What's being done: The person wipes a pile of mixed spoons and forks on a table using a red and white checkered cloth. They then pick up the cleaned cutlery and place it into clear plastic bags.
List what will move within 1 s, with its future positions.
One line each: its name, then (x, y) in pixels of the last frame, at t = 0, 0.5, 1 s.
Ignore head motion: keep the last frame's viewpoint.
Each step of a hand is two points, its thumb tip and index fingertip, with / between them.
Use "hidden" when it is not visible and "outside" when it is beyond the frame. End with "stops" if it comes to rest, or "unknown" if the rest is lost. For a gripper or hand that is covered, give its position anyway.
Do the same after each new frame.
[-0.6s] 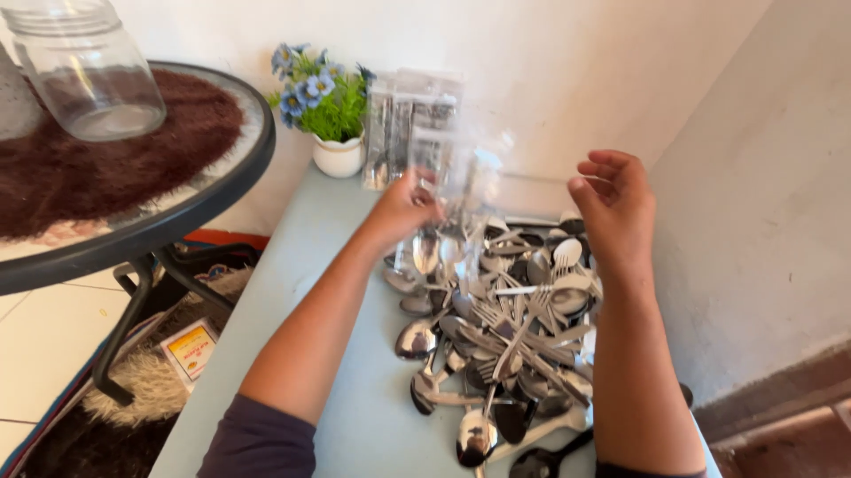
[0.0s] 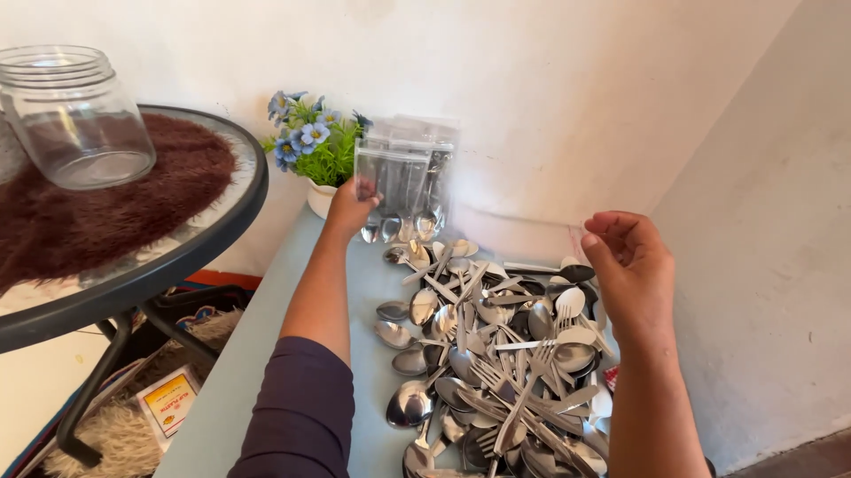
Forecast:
left hand: (377, 202)/(373, 191) (361, 213)/(344, 200) (373, 243)/(378, 218)
right hand: (587, 240)/(598, 218) (589, 241)/(597, 221) (619, 234)/(619, 222)

